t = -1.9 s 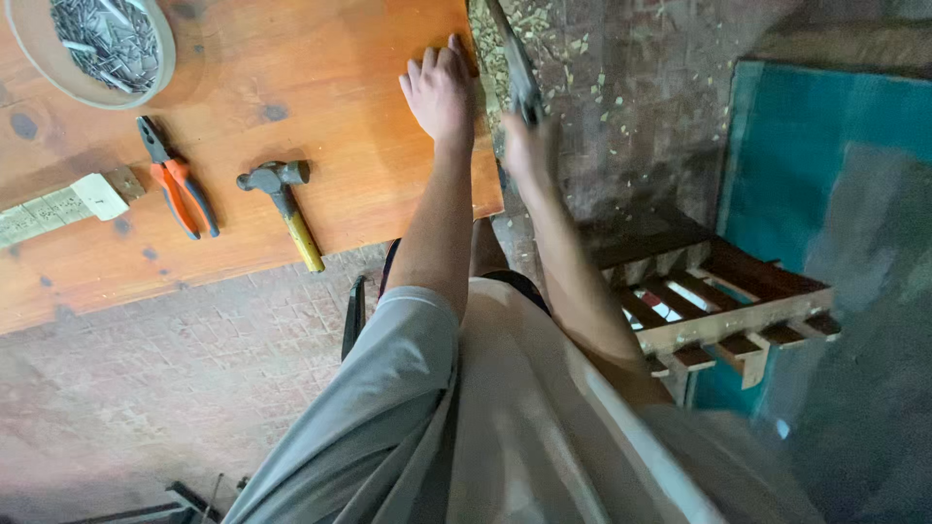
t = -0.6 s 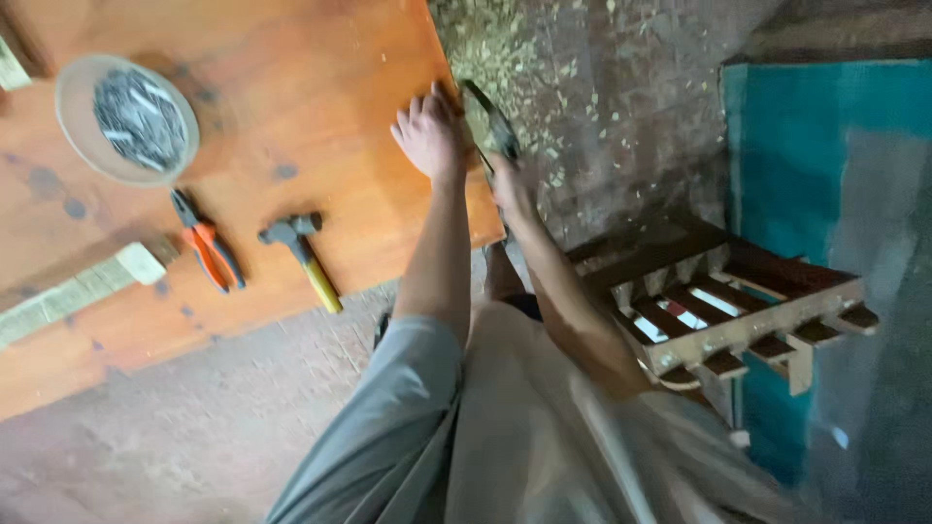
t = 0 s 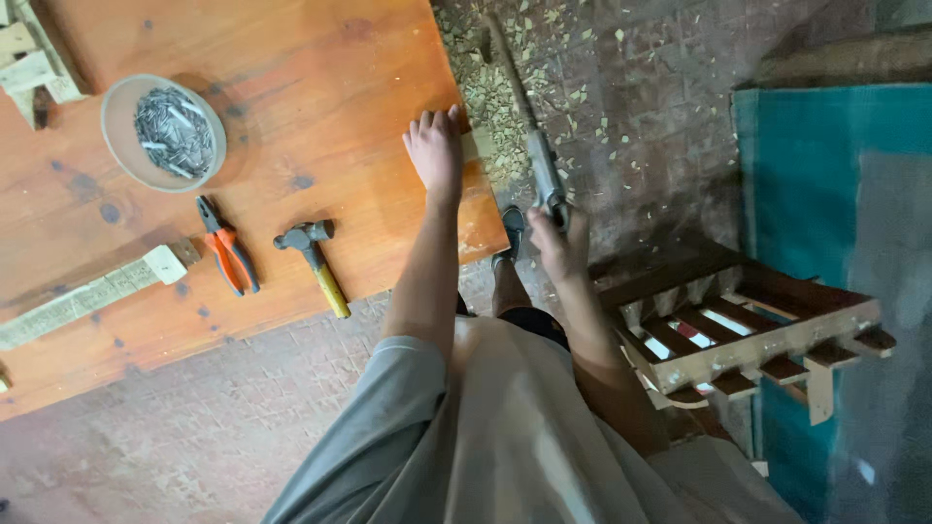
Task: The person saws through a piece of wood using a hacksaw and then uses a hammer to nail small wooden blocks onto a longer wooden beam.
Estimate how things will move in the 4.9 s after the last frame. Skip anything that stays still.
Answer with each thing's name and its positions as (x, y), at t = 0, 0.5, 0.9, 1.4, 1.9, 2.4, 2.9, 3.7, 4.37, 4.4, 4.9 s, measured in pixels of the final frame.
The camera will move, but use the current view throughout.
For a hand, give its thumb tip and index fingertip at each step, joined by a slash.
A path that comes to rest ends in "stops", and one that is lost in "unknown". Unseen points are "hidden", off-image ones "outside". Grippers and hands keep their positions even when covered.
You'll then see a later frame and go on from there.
hacksaw with grey handle: (534, 134) (516, 137) (512, 139) (504, 139) (509, 116) (495, 102) (522, 108) (487, 86) (487, 80) (486, 79) (496, 92)
right hand: (529, 206)/(541, 232) (513, 201)/(520, 231) (511, 208)/(518, 233) (502, 209)/(512, 241) (510, 171)/(513, 188) (490, 150)/(503, 166) (518, 138)/(517, 151) (487, 131)/(490, 139) (483, 139)/(488, 159) (481, 139)/(487, 159) (493, 156)/(497, 181)

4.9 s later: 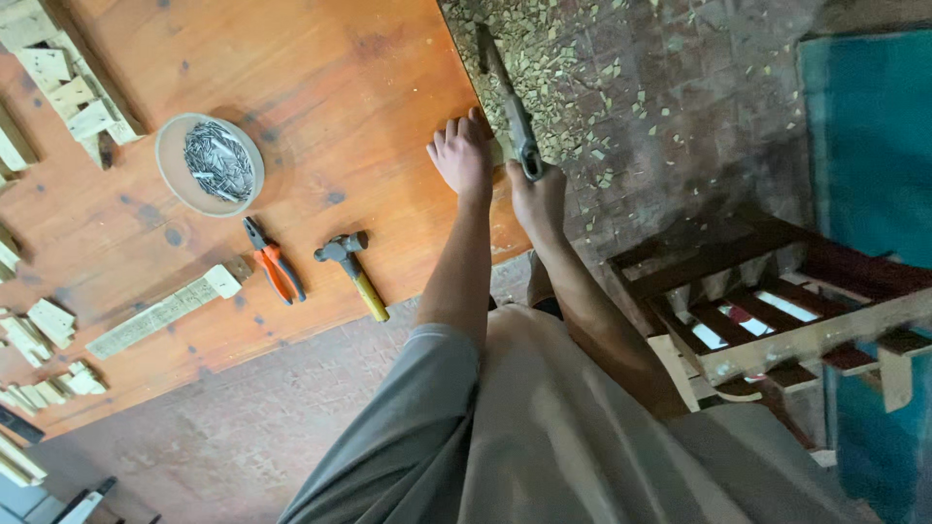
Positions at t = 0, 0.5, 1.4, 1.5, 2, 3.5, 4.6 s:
hacksaw with grey handle: (511, 99) (501, 100) (524, 139) (513, 120) (507, 112) (513, 112) (520, 119)
right hand: (512, 164)/(518, 188) (509, 158)/(522, 173) (531, 206)/(556, 222) (517, 170)/(532, 195) (514, 169)/(531, 187) (519, 174)/(530, 191) (527, 181)/(537, 194)

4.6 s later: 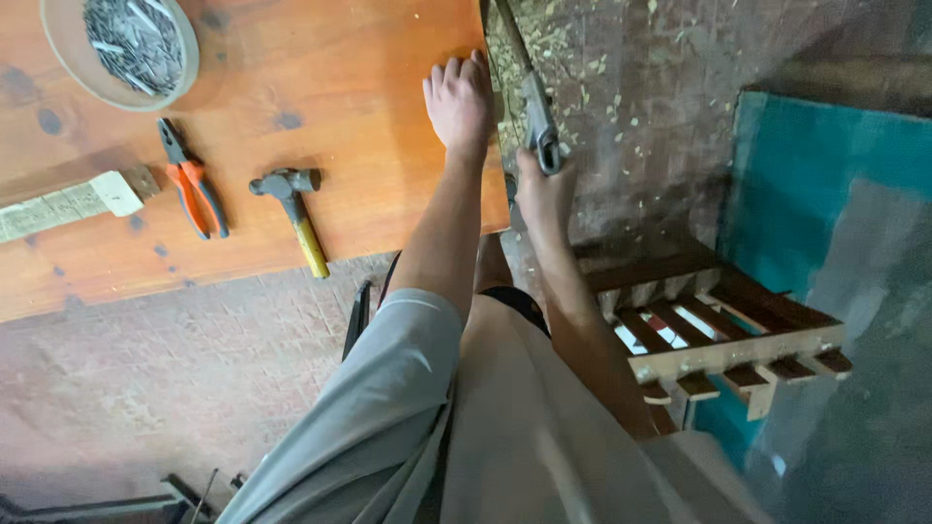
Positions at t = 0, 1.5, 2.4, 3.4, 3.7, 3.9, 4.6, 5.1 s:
hacksaw with grey handle: (530, 82) (545, 122) (531, 126) (540, 122) (536, 124) (530, 126) (563, 139) (552, 134)
left hand: (472, 54)/(473, 85) (481, 75)/(473, 86) (482, 75)/(472, 85) (479, 64)/(473, 91) (481, 60)/(473, 87) (477, 59)/(471, 88) (473, 79)/(473, 82) (478, 74)/(474, 79)
right hand: (521, 153)/(528, 169) (539, 198)/(548, 232) (524, 204)/(524, 237) (539, 193)/(544, 234) (534, 194)/(538, 238) (527, 199)/(538, 244) (552, 210)/(543, 247) (544, 206)/(544, 247)

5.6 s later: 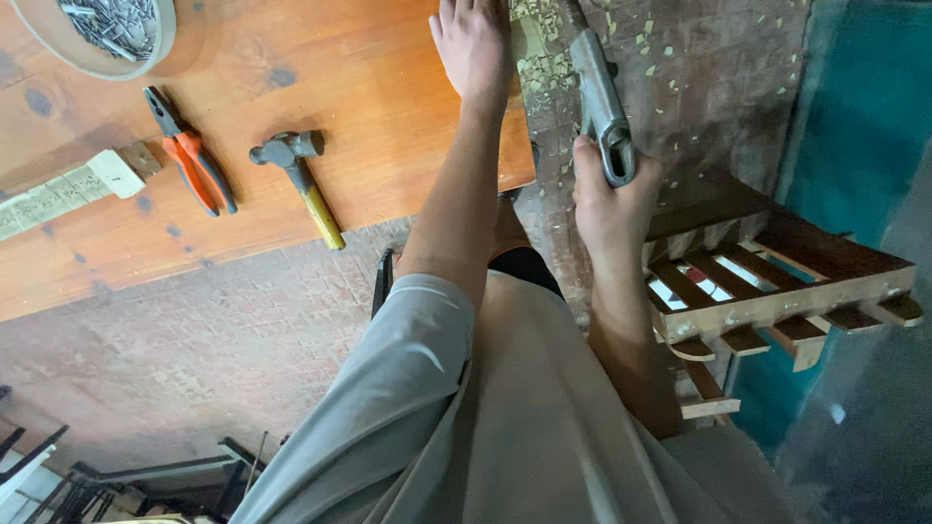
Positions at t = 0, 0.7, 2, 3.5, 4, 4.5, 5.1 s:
hacksaw with grey handle: (587, 52) (548, 15) (550, 8) (557, 30) (568, 40) (560, 10) (561, 9)
left hand: (499, 1)/(491, 2) (490, 4)/(491, 14) outside outside unknown
right hand: (584, 139)/(583, 187) (530, 20)/(543, 45) (550, 97)/(557, 136) (548, 104)/(566, 111) (545, 92)/(554, 128) (542, 27)/(556, 40) (545, 40)/(557, 43)

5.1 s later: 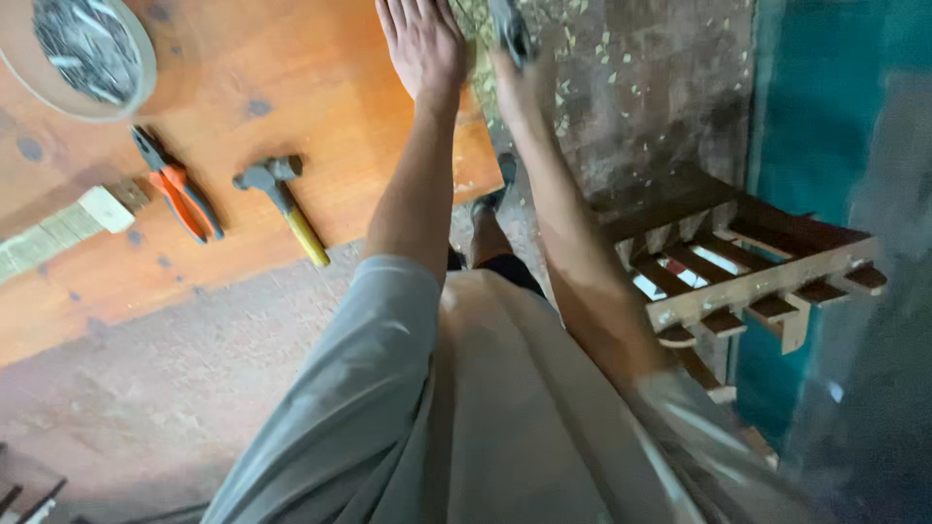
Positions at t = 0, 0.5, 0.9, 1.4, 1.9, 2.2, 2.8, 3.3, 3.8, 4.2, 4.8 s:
hacksaw with grey handle: (507, 20) (502, 25) (508, 21) (501, 15) outside (518, 19) (594, 83) (556, 75) (531, 54) (513, 20) (496, 7)
right hand: (495, 50)/(507, 52) (491, 50)/(497, 71) (504, 101)/(528, 127) (494, 95)/(504, 116) (490, 74)/(502, 86) (513, 98)/(514, 112) (581, 156)/(582, 180) (548, 169)/(547, 180) (529, 141)/(546, 156) (515, 110)/(543, 120) (501, 90)/(517, 118)

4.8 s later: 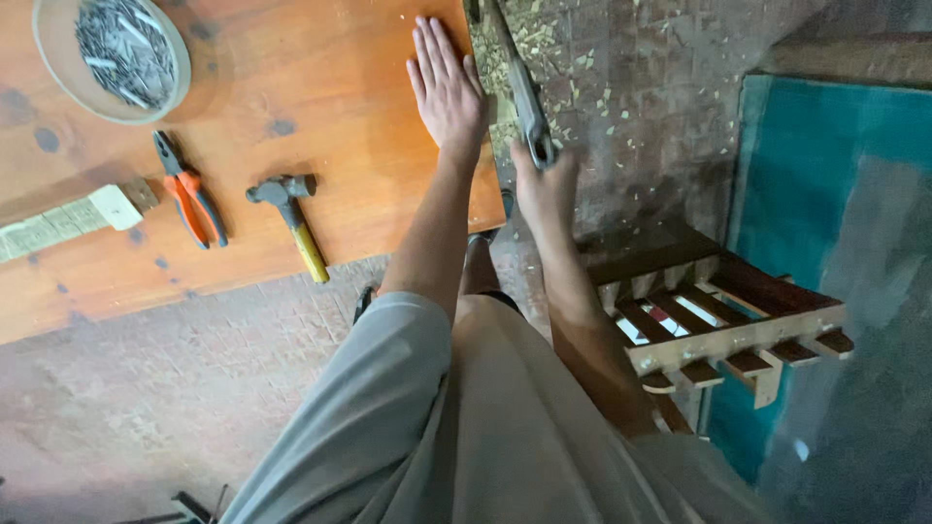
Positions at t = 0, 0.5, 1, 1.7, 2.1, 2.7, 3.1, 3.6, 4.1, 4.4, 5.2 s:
hacksaw with grey handle: (518, 70) (533, 64) (536, 97) (545, 101) (515, 62) (516, 91) (509, 91) (518, 94) (509, 63) (542, 84) (530, 95)
right hand: (515, 141)/(527, 166) (516, 87)/(513, 97) (525, 168)/(544, 176) (537, 173)/(538, 201) (507, 89)/(514, 102) (509, 164)/(513, 187) (511, 164)/(524, 180) (517, 166)/(524, 197) (498, 92)/(514, 97) (528, 148)/(533, 165) (520, 149)/(520, 168)

